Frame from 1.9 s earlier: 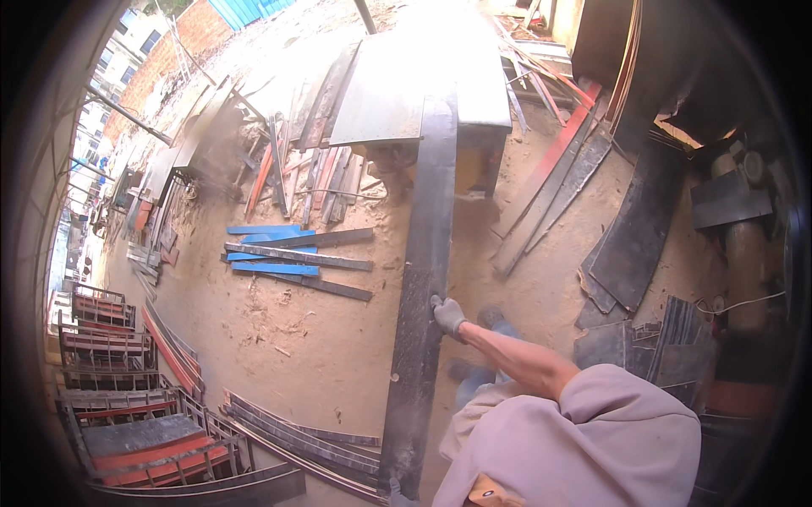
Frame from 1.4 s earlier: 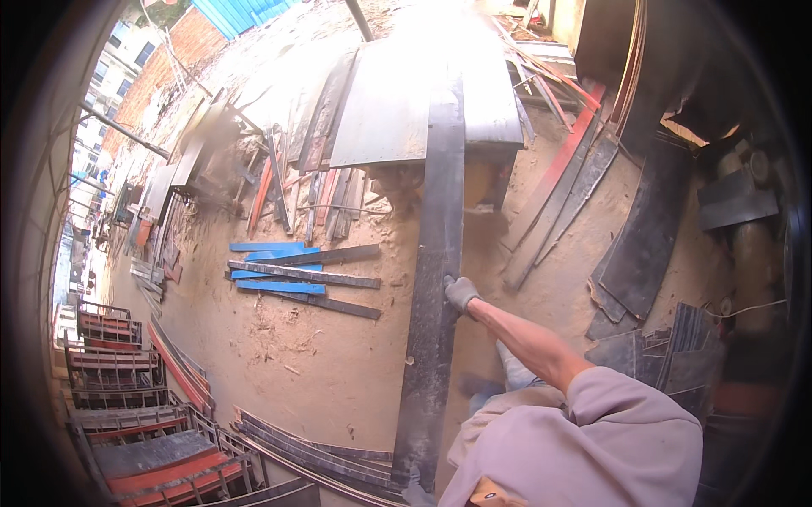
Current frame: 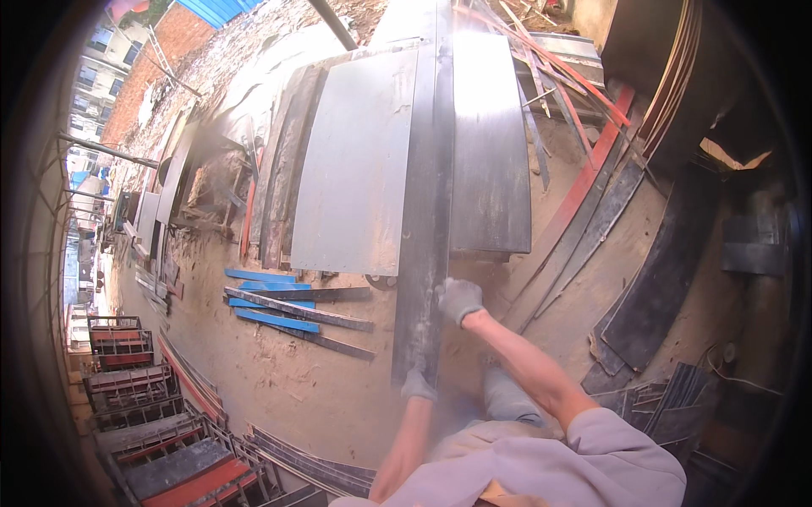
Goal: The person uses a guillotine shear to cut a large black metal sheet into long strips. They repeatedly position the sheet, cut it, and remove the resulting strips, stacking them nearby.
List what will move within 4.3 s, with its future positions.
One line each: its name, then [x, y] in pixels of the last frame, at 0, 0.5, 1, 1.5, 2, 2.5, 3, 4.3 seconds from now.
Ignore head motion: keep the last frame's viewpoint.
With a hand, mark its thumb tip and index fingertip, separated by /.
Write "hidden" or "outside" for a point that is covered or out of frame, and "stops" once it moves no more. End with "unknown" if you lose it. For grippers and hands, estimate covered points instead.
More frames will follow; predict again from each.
long black strip: [428, 162] [432, 109] [428, 105] [431, 91] [432, 68] [425, 40] [394, 93] [258, 378]
long black strip: hidden hidden hidden hidden hidden [443, 45] [451, 89] [480, 193]
left hand: [421, 356]/[422, 355] [440, 233]/[452, 238] [408, 264]/[406, 245] [413, 213]/[412, 203] [414, 154]/[417, 148] [414, 95]/[413, 99] [361, 245]/[367, 244] [360, 473]/[357, 479]
right hand: [439, 288]/[448, 290] [452, 273]/[453, 244] [460, 260]/[456, 230] [463, 210]/[459, 182] [469, 153]/[460, 130] [456, 110]/[465, 98] [463, 216]/[467, 227] [521, 327]/[515, 340]

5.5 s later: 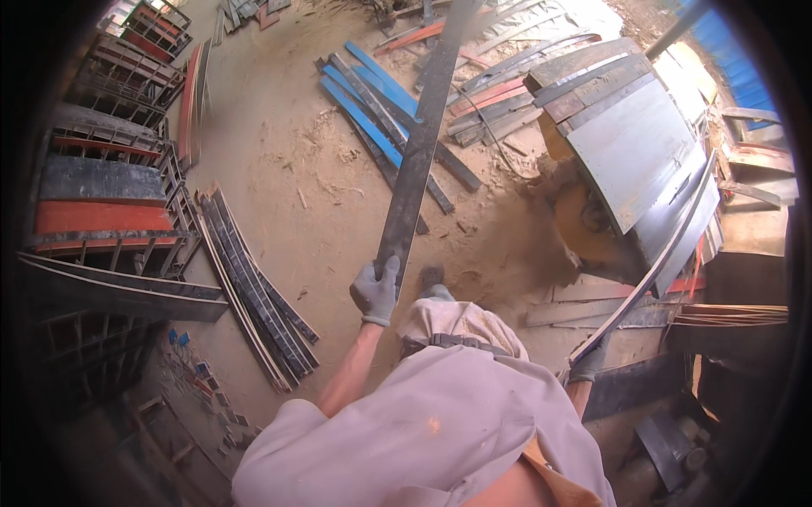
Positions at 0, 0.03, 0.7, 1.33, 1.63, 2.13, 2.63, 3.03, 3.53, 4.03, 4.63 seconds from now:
long black strip: [424, 133] [422, 134] [414, 164] [407, 168] [379, 160] [388, 34] hidden hidden hidden hidden hidden
long black strip: [669, 253] [668, 252] [665, 257] [668, 258] [663, 254] [701, 251] [631, 181] [569, 144] [572, 76] hidden hidden
left hand: [395, 257]/[386, 274] [392, 258]/[385, 275] [382, 279]/[378, 290] [383, 286]/[384, 304] [373, 289]/[376, 304] [340, 110]/[321, 121] [419, 239]/[411, 223] [348, 334]/[350, 326] [382, 261]/[384, 265] [362, 316]/[358, 318] [430, 292]/[424, 297]
right hand: [610, 331]/[595, 336] [610, 331]/[595, 336] [610, 334]/[593, 337] [611, 340]/[597, 339] [601, 341]/[591, 336] [610, 350]/[597, 343] [559, 286]/[544, 296] [523, 232]/[516, 239] [527, 142]/[521, 154] [500, 310]/[499, 319] [441, 430]/[440, 428]

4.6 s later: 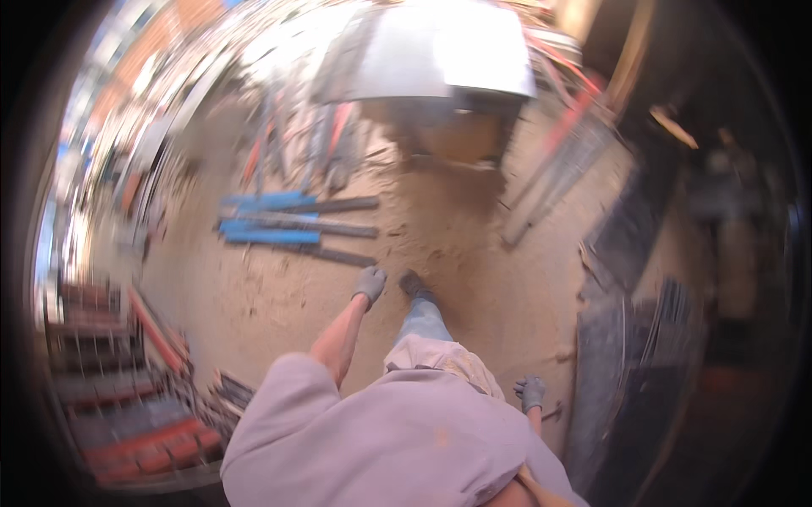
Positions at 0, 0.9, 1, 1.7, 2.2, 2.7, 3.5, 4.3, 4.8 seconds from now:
large black sheet: hidden [612, 441] [612, 441] [612, 441] [612, 441] [612, 441] outside outside outside
left hand: [381, 277]/[382, 285] [566, 386]/[562, 385] [586, 418]/[582, 416] [538, 479]/[536, 477] outside outside outside outside outside
right hand: [524, 377]/[523, 377] [452, 495]/[455, 499] [448, 499]/[451, 503] outside outside outside outside outside outside

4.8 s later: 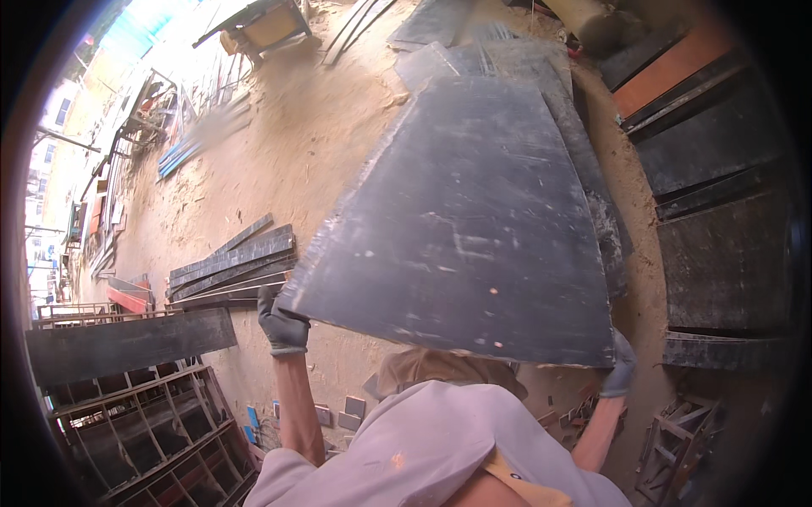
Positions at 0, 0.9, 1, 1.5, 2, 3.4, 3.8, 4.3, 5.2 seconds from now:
large black sheet: [469, 209] [370, 171] [342, 161] [344, 122] [330, 66] [288, 24] [287, 25] [290, 23] [293, 14]
left hand: [267, 290]/[288, 277] [239, 336]/[248, 324] [218, 317]/[228, 311] [232, 317]/[241, 333] [325, 266]/[337, 279] [249, 106]/[262, 103] [246, 131]/[251, 134] [244, 123]/[251, 125] [244, 91]/[252, 95]
right hand: [615, 336]/[605, 318] [484, 139]/[466, 137] [469, 123]/[457, 125] [388, 76]/[388, 78] [319, 38]/[326, 38] [386, 39]/[391, 52] [384, 44]/[394, 58] [380, 41]/[391, 53] [375, 31]/[383, 42]

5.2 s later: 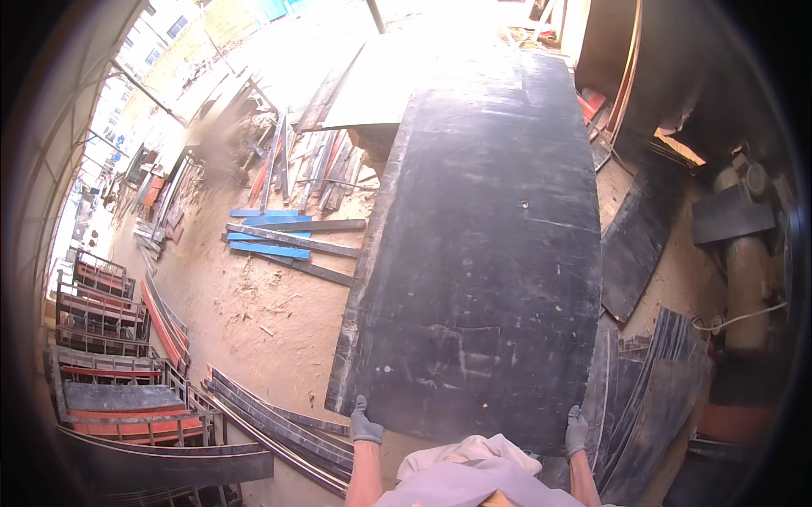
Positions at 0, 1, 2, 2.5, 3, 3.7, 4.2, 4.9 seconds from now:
large black sheet: [482, 222] [481, 121] [486, 73] [487, 62] [495, 75] [489, 83] [508, 80] [506, 76]
worn dark strip with ragged edge: hidden hidden hidden hidden hidden [426, 72] [427, 67] [430, 48]
left hand: [359, 396]/[370, 394] [394, 292]/[401, 296] [459, 173]/[447, 158] [464, 123]/[462, 113] [465, 120]/[464, 110] [467, 118]/[464, 108] [471, 83]/[467, 83] [407, 76]/[412, 86]
right hand: [573, 407]/[569, 416] [596, 301]/[597, 312] [591, 192]/[592, 206] [587, 143]/[589, 157] [585, 136]/[587, 151] [581, 129]/[587, 148] [592, 118]/[598, 131] [590, 147]/[588, 148]

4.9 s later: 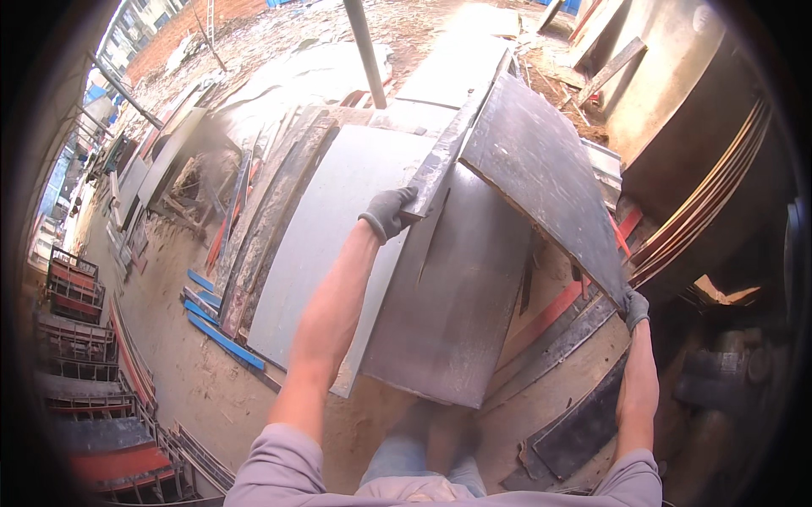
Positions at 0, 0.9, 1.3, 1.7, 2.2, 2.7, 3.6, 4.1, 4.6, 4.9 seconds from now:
large black sheet: [546, 165] [555, 115] stops
worn dark strip with ragged edge: [457, 129] [305, 452] [280, 473] [238, 506] [230, 480] [269, 484] [178, 437] [195, 435] [144, 360] [135, 391]
broken dark strip piece: hidden hidden hidden hidden [201, 364] [170, 283] hidden hidden hidden hidden
short strip fragment: hidden hidden hidden hidden hidden hidden hidden hidden [265, 333] [349, 418]
left hand: [412, 181]/[417, 191] outside outside outside outside outside [154, 468]/[156, 465] [163, 426]/[166, 429] [117, 368]/[119, 367] [144, 375]/[145, 390]
right hand: [626, 285]/[623, 284] [343, 301]/[326, 316] [261, 387]/[253, 380] [215, 455]/[214, 452] [193, 365]/[204, 370] [198, 342]/[210, 322] [239, 386]/[226, 366] [295, 423]/[290, 413] [271, 370]/[275, 371] [345, 430]/[347, 431]

